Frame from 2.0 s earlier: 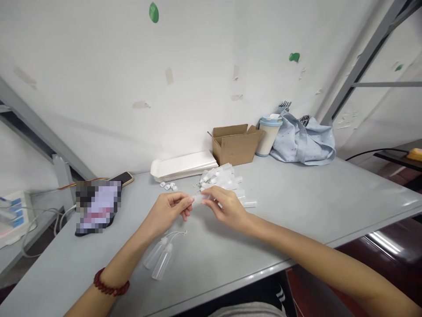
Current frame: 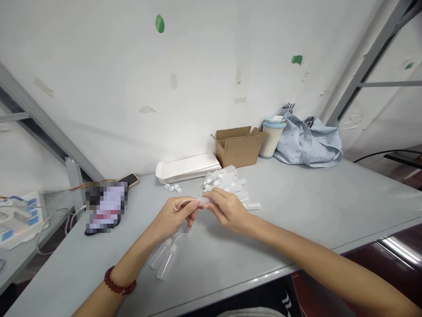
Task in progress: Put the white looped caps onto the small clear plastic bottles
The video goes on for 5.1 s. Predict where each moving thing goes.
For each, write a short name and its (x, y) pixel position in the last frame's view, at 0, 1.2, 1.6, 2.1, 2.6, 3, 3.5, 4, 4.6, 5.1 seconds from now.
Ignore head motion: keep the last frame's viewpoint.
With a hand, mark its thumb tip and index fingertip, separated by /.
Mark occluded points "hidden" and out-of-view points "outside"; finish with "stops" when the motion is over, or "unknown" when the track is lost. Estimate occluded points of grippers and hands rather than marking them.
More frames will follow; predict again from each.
small clear plastic bottle: (205, 203) (206, 204) (205, 204) (216, 190) (223, 180) hidden hidden hidden hidden hidden
small clear plastic bottle: (166, 263) (166, 263) (166, 263) (166, 263) (166, 263) (166, 263) (178, 252) (202, 221) (206, 216) (204, 205)
small white cap: (197, 203) (198, 205) (199, 205) (207, 189) hidden hidden hidden hidden hidden hidden
small white cap: hidden hidden hidden hidden (180, 192) (179, 191) (178, 189) (188, 192) (193, 201) (192, 199)
left hand: (200, 200)/(194, 219) (201, 200)/(192, 221) (204, 204)/(199, 220) (176, 187)/(177, 189) (180, 193)/(185, 191) (179, 192)/(183, 189) (179, 190)/(183, 187) (188, 195)/(188, 192) (197, 202)/(196, 199) (193, 198)/(194, 194)
right hand: (205, 205)/(202, 202) (202, 210)/(205, 201) (203, 204)/(211, 213) (211, 190)/(211, 194) (223, 181)/(218, 179) (209, 200)/(203, 202) (172, 282)/(179, 270) (196, 239)/(201, 240) (202, 237)/(207, 229) (205, 213)/(210, 212)

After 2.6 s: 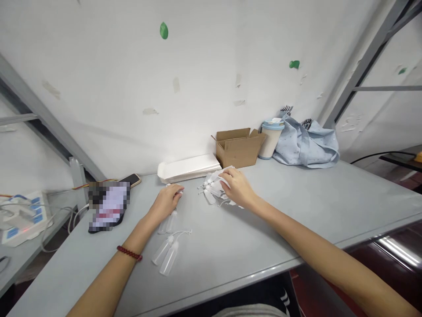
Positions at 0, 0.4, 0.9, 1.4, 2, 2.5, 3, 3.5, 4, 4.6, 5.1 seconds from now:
small clear plastic bottle: (169, 259) (169, 259) (180, 249) (203, 219) (207, 214) (205, 203) (205, 207) (207, 204) (208, 204) (206, 204) (210, 202)
small white cap: (181, 191) (180, 190) (180, 188) (189, 191) (194, 200) (193, 197) (196, 203) (198, 201) (200, 203) stops
left hand: (181, 192)/(186, 191) (181, 191)/(184, 188) (181, 189)/(184, 186) (189, 194)/(190, 191) (198, 200)/(197, 198) (195, 196)/(195, 193) (197, 204)/(198, 202) (200, 201)/(200, 209) (203, 202)/(202, 213) (204, 201)/(200, 219) (203, 203)/(202, 212)
right hand: (223, 181)/(218, 179) (209, 199)/(204, 200) (175, 277)/(180, 267) (197, 236)/(202, 238) (203, 234)/(208, 227) (206, 211)/(211, 210) (205, 208)/(216, 207) (207, 201)/(215, 201) (208, 200)/(216, 200) (206, 208)/(203, 203) (208, 197)/(214, 207)

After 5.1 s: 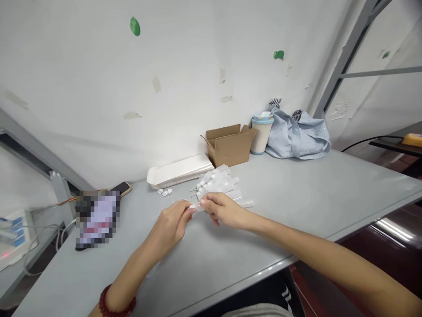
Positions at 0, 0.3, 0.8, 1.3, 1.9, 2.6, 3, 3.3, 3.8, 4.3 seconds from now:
small clear plastic bottle: (201, 206) (197, 206) (199, 207) (201, 206) (216, 179) hidden hidden hidden hidden hidden
small clear plastic bottle: (153, 270) (153, 270) (153, 270) (153, 270) (153, 270) (149, 266) (173, 254) (190, 216) (191, 210) (194, 201)
small white cap: hidden hidden hidden hidden (171, 192) (169, 193) (166, 195) (164, 195) (184, 201) (186, 233)
left hand: (193, 208)/(194, 217) (193, 209)/(190, 226) (195, 206)/(194, 222) (195, 209)/(196, 218) (174, 192)/(172, 190) (176, 190)/(174, 193) (175, 189)/(173, 192) (171, 186)/(172, 192) (182, 197)/(186, 200) (185, 236)/(186, 230)
right hand: (199, 200)/(206, 211) (197, 200)/(205, 210) (199, 201)/(204, 209) (197, 197)/(213, 204) (215, 181)/(208, 176) (150, 303)/(151, 266) (167, 285)/(179, 258) (194, 227)/(191, 221) (194, 213)/(200, 209) (197, 204)/(205, 199)

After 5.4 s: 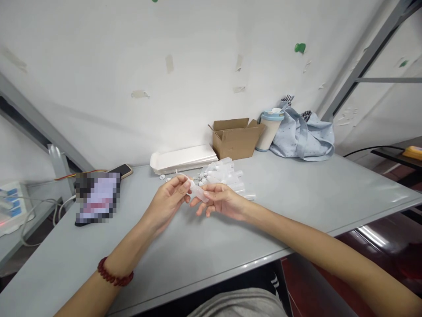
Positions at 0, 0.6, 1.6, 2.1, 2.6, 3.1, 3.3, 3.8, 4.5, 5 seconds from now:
small clear plastic bottle: (199, 192) (201, 191) (207, 194) (212, 201) (213, 201) (211, 204) (213, 203) (203, 190) (205, 191) (203, 194)
small white cap: (189, 183) (189, 183) (199, 188) (204, 197) (204, 198) (203, 202) (205, 202) (196, 190) (197, 193) (197, 196)
left hand: (191, 181)/(193, 184) (192, 182)/(192, 184) (199, 187)/(201, 187) (206, 194)/(205, 200) (205, 201)/(207, 197) (207, 203)/(210, 206) (208, 204)/(210, 204) (199, 191)/(199, 191) (201, 196)/(203, 195) (201, 190)/(203, 208)
right hand: (202, 193)/(195, 197) (204, 189)/(198, 188) (204, 190)/(208, 198) (205, 182)/(208, 202) (205, 180)/(206, 202) (202, 186)/(206, 198) (202, 183)/(207, 198) (206, 185)/(206, 190) (209, 182)/(209, 191) (206, 193)/(203, 193)

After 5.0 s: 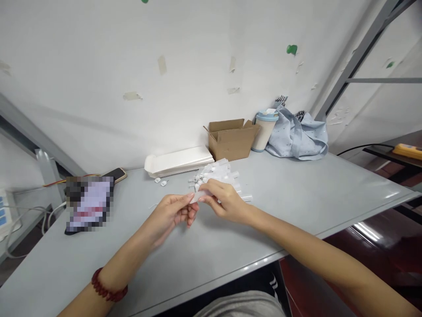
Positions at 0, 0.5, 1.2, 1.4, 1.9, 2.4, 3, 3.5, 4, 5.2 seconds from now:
small clear plastic bottle: (199, 196) (201, 195) (204, 199) (200, 189) (221, 169) hidden hidden hidden hidden hidden
small clear plastic bottle: hidden hidden hidden hidden (159, 219) (159, 219) (159, 219) (161, 220) (164, 215) (193, 193)
small white cap: (192, 200) (195, 197) (198, 200) (190, 189) hidden hidden hidden hidden hidden hidden
small white cap: (164, 183) (164, 183) (164, 183) (164, 183) hidden hidden (167, 182) (155, 180) (153, 183) (175, 195)
left hand: (196, 194)/(198, 211) (196, 194)/(196, 210) (196, 197)/(189, 217) (188, 193)/(187, 190) (161, 189)/(171, 185) (159, 189)/(172, 181) (168, 184)/(171, 181) (159, 181)/(156, 178) (158, 183)/(154, 180) (182, 194)/(181, 192)
right hand: (201, 196)/(199, 196) (200, 192)/(199, 196) (196, 198)/(205, 209) (201, 191)/(201, 190) (218, 169)/(215, 165) (199, 203)/(195, 204) (189, 211)/(189, 211) (162, 213)/(177, 216) (166, 211)/(179, 220) (192, 197)/(199, 204)

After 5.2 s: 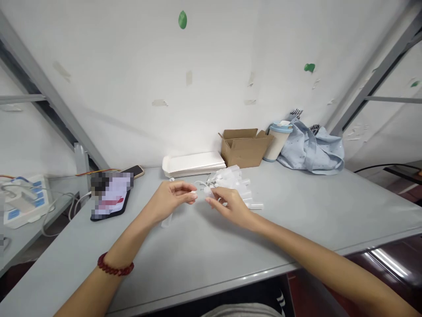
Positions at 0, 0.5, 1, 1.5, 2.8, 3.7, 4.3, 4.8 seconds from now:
small clear plastic bottle: (209, 194) (210, 196) (213, 199) (217, 197) (217, 201) (217, 200) (220, 203) (225, 180)
small white cap: (194, 194) (203, 193) (205, 197) (209, 196) (211, 201) (211, 200) (212, 202) (217, 173)
left hand: (199, 194)/(197, 192) (205, 194)/(207, 196) (208, 198)/(208, 199) (209, 198)/(209, 208) (211, 200)/(204, 217) (211, 197)/(206, 215) (212, 206)/(212, 213) (167, 184)/(172, 179)
right hand: (208, 198)/(213, 206) (211, 201)/(207, 194) (213, 198)/(209, 204) (216, 190)/(227, 204) (216, 197)/(218, 210) (216, 200)/(212, 202) (215, 196)/(222, 211) (224, 182)/(221, 176)

